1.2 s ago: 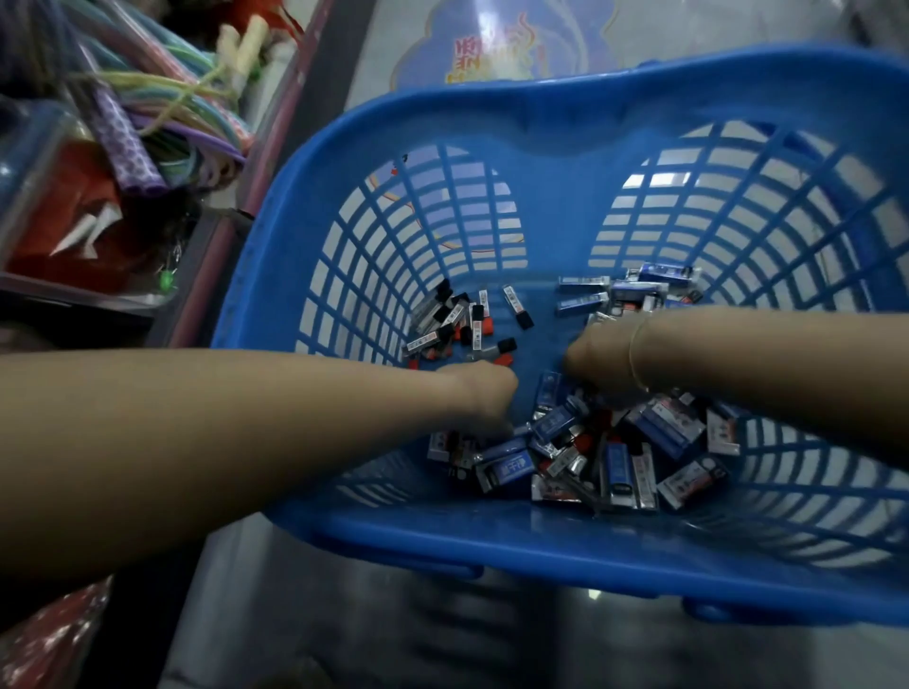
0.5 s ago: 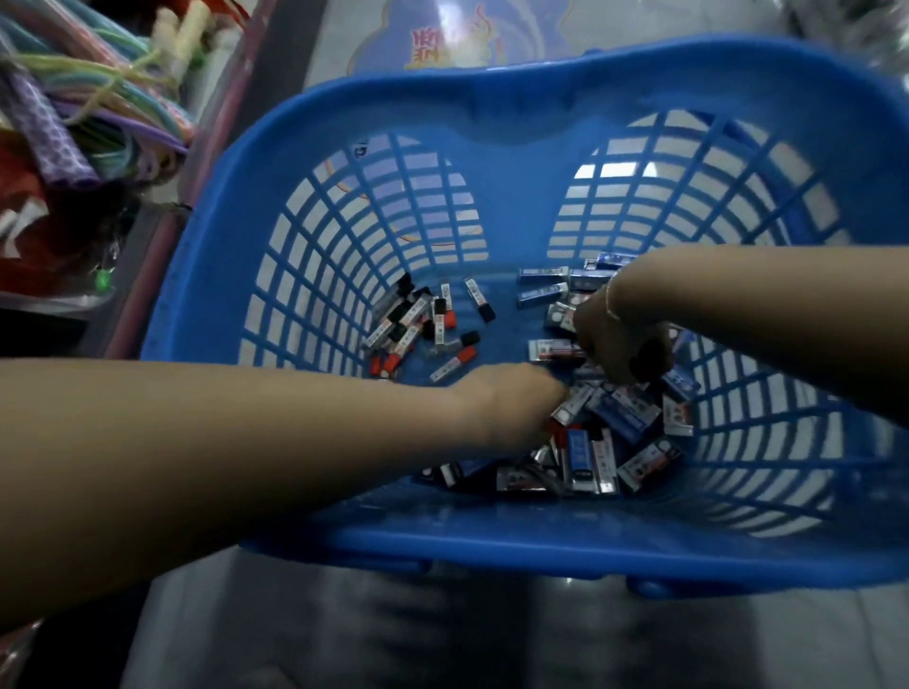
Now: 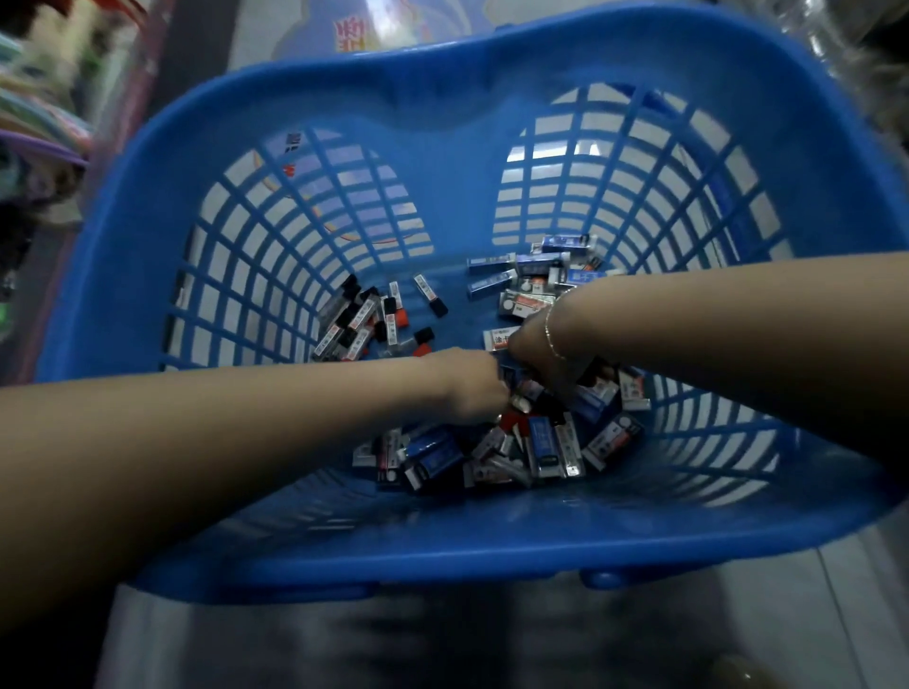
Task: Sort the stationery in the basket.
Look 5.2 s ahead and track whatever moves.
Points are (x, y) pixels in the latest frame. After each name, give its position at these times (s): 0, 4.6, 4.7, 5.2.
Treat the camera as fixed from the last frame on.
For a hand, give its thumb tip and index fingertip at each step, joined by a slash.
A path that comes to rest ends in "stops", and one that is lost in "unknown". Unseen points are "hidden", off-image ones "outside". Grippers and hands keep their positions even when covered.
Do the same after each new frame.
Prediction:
bunch of black-capped pencil lead tubes: hidden (417, 297) (378, 265) (379, 266)
left hand: (503, 392)/(480, 409) (408, 307)/(386, 313) (364, 276)/(343, 286) (356, 278)/(351, 250)
right hand: (571, 404)/(553, 382) (522, 332)/(529, 345) (479, 335)/(488, 346) (399, 268)/(407, 272)

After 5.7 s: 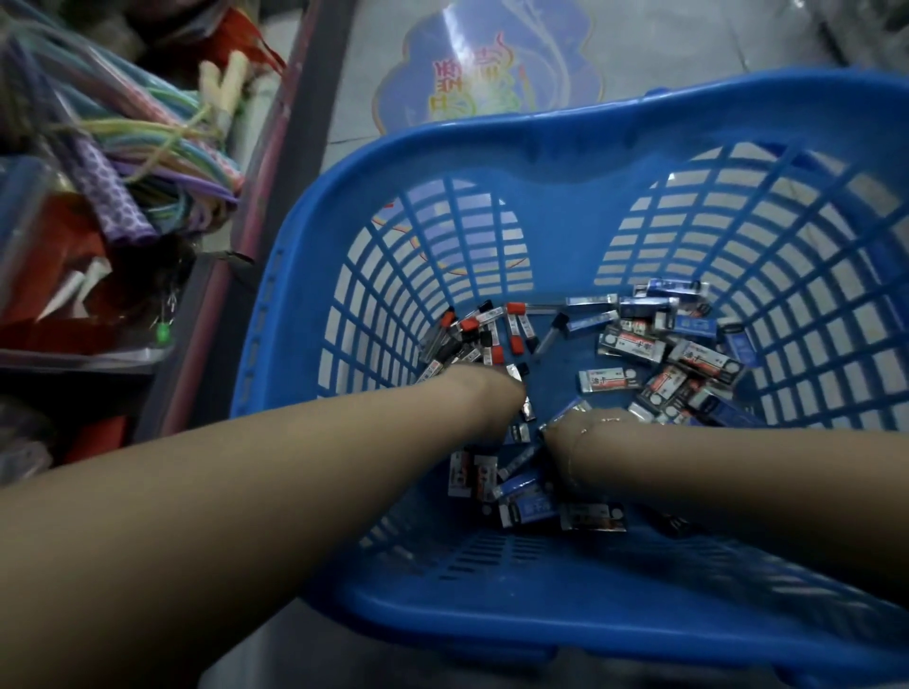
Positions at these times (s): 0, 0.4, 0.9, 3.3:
handful of blue and white erasers: hidden (566, 448) (552, 462) (771, 368)
left hand: (500, 426)/(499, 416) (483, 463)/(481, 438) (532, 478)/(502, 435) (624, 386)/(608, 404)
right hand: (558, 487)/(555, 450) (523, 362)/(544, 366) (579, 466)/(542, 421) (728, 364)/(758, 364)

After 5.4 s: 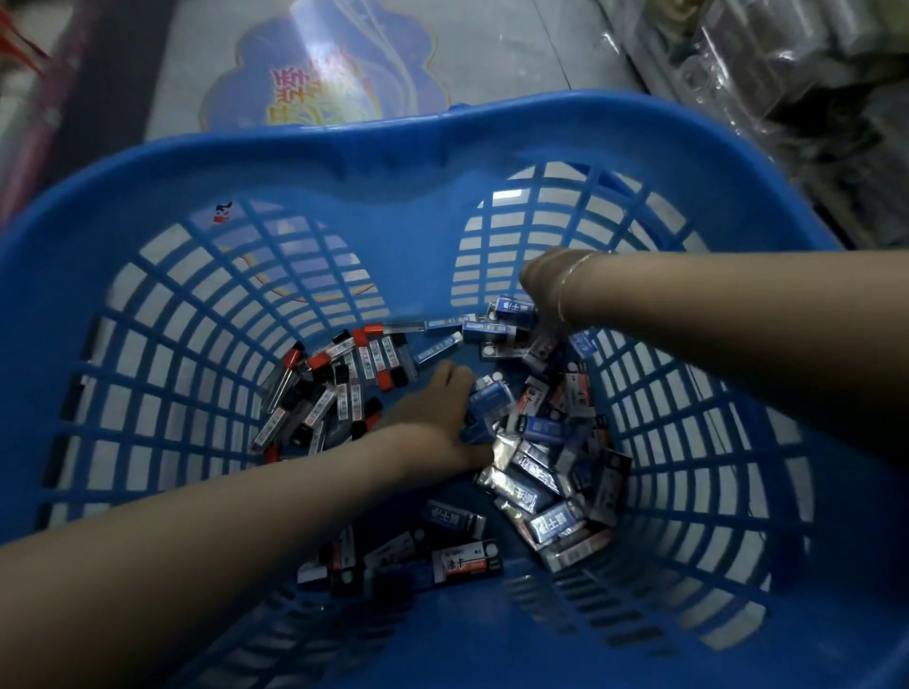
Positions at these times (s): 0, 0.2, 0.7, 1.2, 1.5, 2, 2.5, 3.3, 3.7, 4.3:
handful of blue and white erasers: (540, 341) (538, 361) (525, 364) (513, 368) (516, 355) (497, 355) (514, 355) (544, 354) (534, 394) (532, 377)
left hand: (498, 449)/(480, 399) (499, 447)/(489, 391) (486, 417)/(501, 308) (513, 398)/(508, 323) (538, 364)/(506, 328) (469, 339)/(469, 348) (433, 357)/(423, 351) (520, 376)/(524, 340) (476, 367)/(495, 357) (460, 540)/(450, 503)
right hand: (554, 317)/(535, 294) (549, 338)/(524, 317) unknown

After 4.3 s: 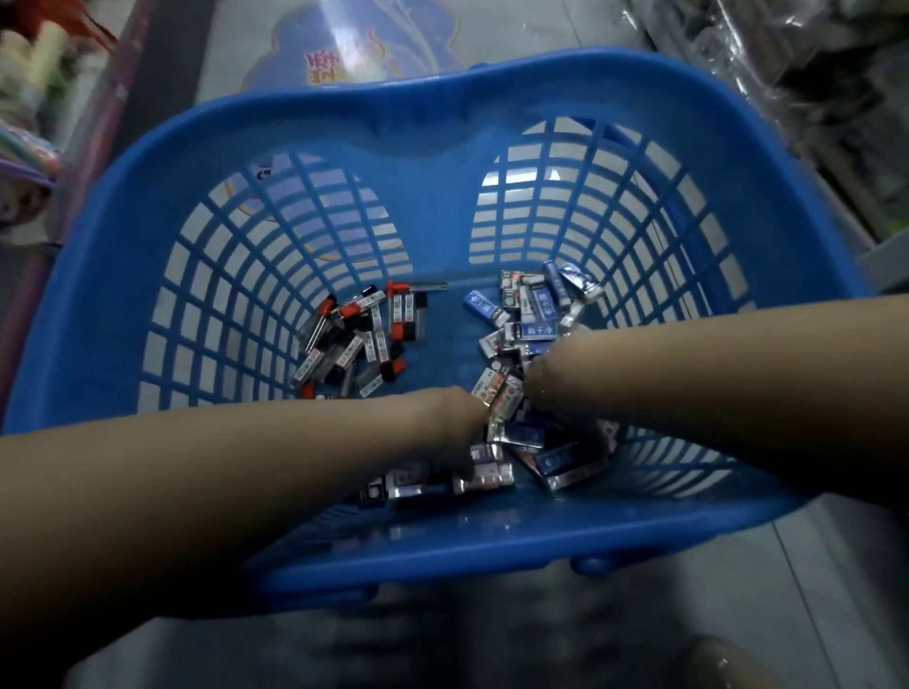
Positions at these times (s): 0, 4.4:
left hand: (471, 467)/(463, 438) (387, 483)/(367, 469)
right hand: (598, 440)/(559, 397) (567, 306)/(546, 274)

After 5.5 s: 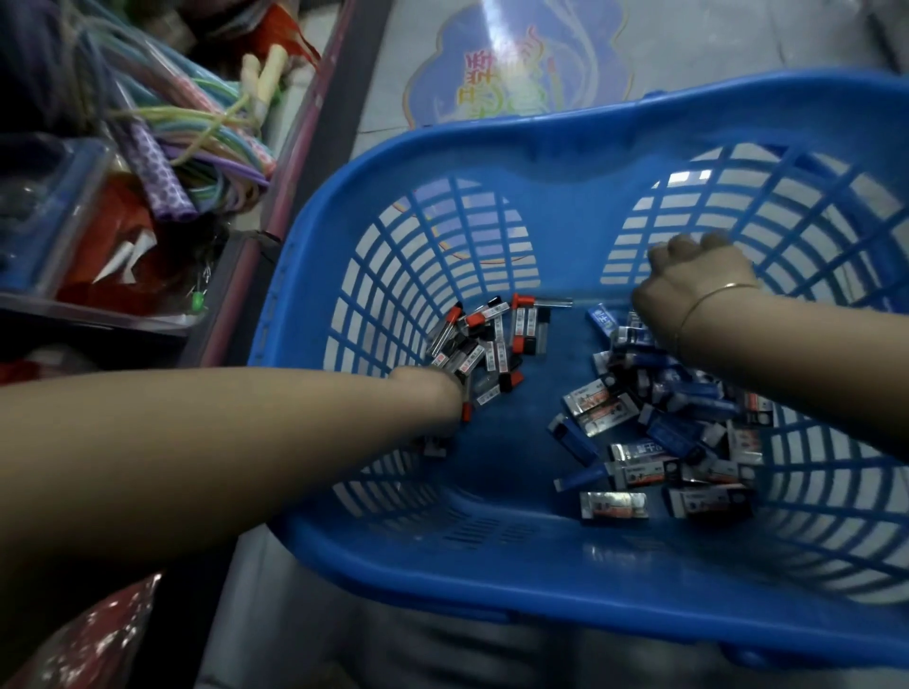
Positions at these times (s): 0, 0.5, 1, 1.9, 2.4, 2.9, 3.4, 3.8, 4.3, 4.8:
bunch of red-capped pencil lead tubes: hidden hidden hidden (526, 322) (533, 308) (523, 311) (553, 306) (520, 334) (519, 325) hidden
left hand: (446, 426)/(435, 404) (456, 468)/(450, 478) (477, 353)/(476, 354) (457, 400)/(447, 384) (487, 325)/(481, 311) (522, 294)/(517, 303) (521, 324)/(507, 323) (484, 321)/(473, 326) (464, 340)/(453, 324) (489, 320)/(459, 311)
right hand: (663, 324)/(650, 291) (592, 366)/(580, 368) (659, 313)/(661, 293) (552, 315)/(548, 301) (542, 319)/(551, 311) (510, 313)/(513, 298) (551, 311)/(548, 311) (508, 332)/(509, 320) (511, 332)/(512, 315) (529, 390)/(502, 377)

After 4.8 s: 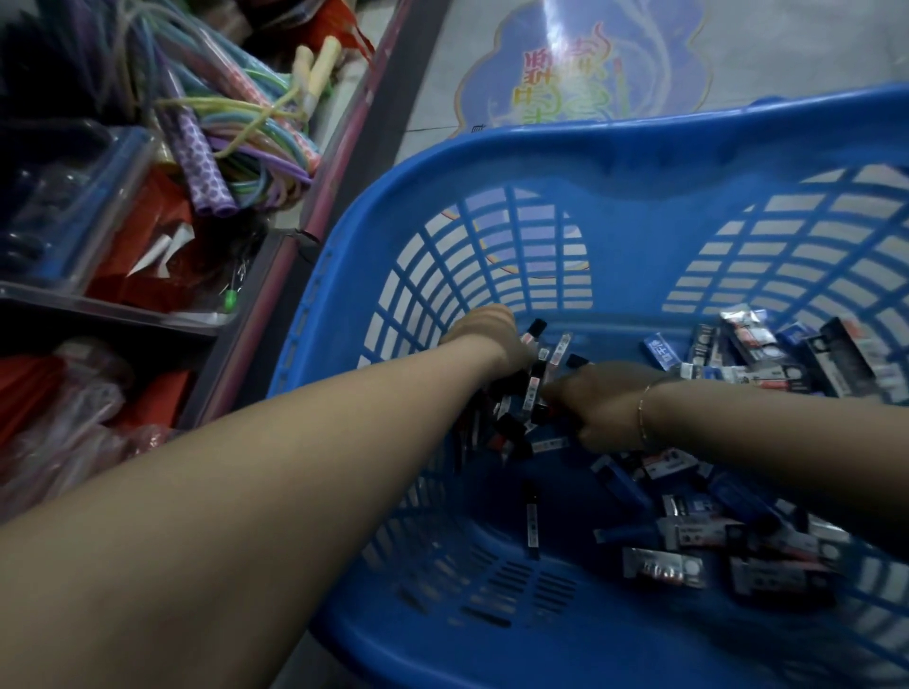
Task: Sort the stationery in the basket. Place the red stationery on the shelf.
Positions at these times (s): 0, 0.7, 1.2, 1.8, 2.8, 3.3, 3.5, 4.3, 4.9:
bunch of red-capped pencil lead tubes: hidden hidden hidden (585, 371) (588, 342) (577, 338) (576, 326) hidden hidden
left hand: (534, 341)/(500, 327) (502, 363)/(492, 336) (504, 369)/(494, 344) (522, 315)/(509, 324) (513, 363)/(499, 357) (489, 408)/(490, 361) (482, 399)/(491, 360) unknown
right hand: (573, 424)/(543, 404) (556, 406)/(547, 386) (570, 359)/(582, 374) (572, 354)/(566, 374) (584, 344)/(583, 332) (601, 329)/(589, 320) (606, 323)/(601, 314) unknown

